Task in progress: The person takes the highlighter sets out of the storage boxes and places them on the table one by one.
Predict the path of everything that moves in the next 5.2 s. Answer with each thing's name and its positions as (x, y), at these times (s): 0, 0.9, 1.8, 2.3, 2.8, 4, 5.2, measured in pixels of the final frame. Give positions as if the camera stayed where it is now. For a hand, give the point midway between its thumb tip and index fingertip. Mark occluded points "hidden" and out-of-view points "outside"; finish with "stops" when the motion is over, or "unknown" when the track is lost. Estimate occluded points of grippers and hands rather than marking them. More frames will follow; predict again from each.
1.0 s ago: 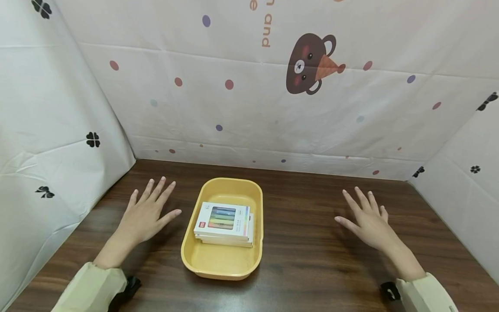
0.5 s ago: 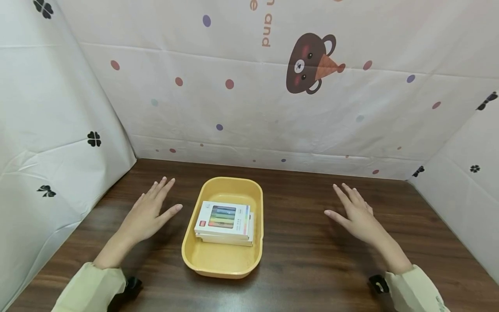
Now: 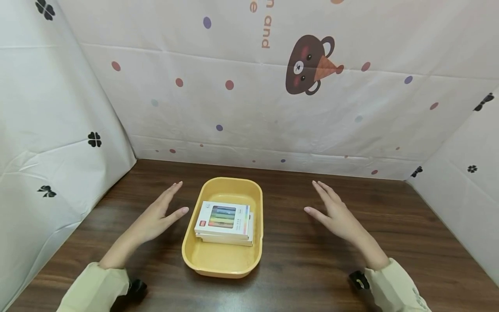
white highlighter set box: (222, 218) (222, 218) (222, 218) (222, 218) (222, 218) (223, 217) (236, 213)
left hand: (184, 196) (194, 206) (201, 211) (203, 213) stops
right hand: (312, 195) (279, 197) (253, 208) (247, 213) (244, 218) (244, 220) (257, 214)

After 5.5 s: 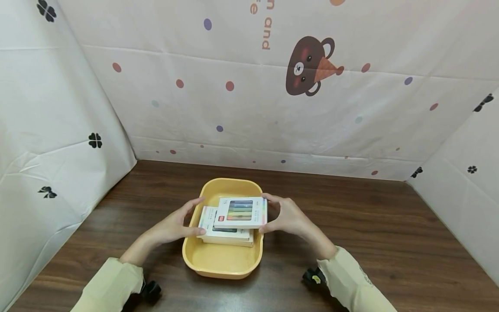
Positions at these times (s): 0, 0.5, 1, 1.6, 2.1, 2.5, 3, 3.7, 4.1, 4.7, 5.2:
white highlighter set box: (240, 211) (249, 207) (259, 202) (272, 196) (280, 194) (284, 193) (288, 192) (292, 191) (292, 191) (290, 193) (288, 194)
right hand: (262, 213) (270, 210) (280, 206) (293, 200) (301, 198) (306, 197) (310, 196) (313, 194) (312, 193) (310, 194) (307, 193)

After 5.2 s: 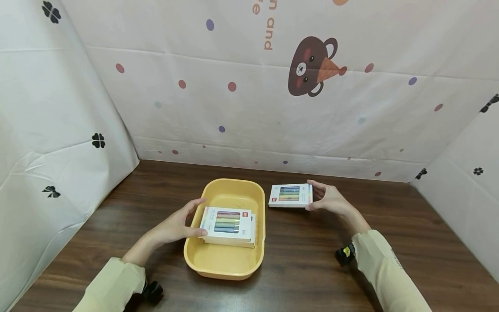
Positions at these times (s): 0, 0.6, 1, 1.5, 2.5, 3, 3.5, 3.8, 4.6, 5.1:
right hand: (310, 194) (309, 194) (309, 195) (309, 197) (310, 194) (307, 191) (302, 190) (299, 189) (286, 193) (277, 197)

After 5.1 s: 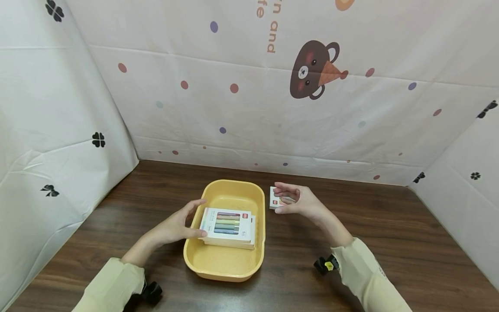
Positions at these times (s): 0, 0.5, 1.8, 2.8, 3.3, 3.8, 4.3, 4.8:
right hand: (277, 198) (268, 202) (255, 213) (245, 221) (243, 225) stops

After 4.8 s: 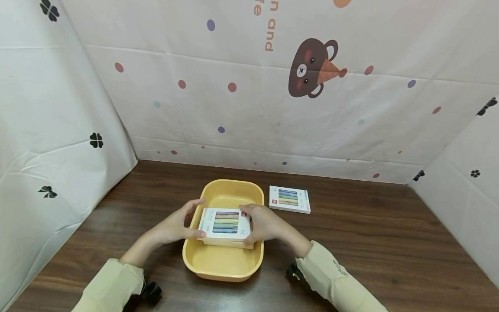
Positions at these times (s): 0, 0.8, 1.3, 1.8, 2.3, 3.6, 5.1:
white highlighter set box: (225, 223) (225, 222) (228, 218) (233, 215) (237, 213) (261, 211) (291, 210)
right hand: (242, 226) (243, 224) (246, 221) (250, 219) (255, 217) (279, 216) (310, 215)

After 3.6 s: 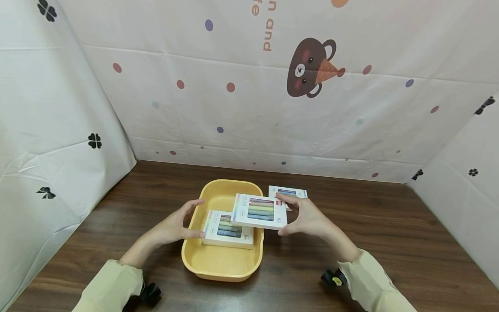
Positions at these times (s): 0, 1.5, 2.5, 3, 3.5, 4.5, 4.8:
white highlighter set box: (260, 211) (290, 209) (295, 218) (292, 221) (292, 223) stops
right hand: (278, 215) (309, 214) (314, 222) (311, 225) stops

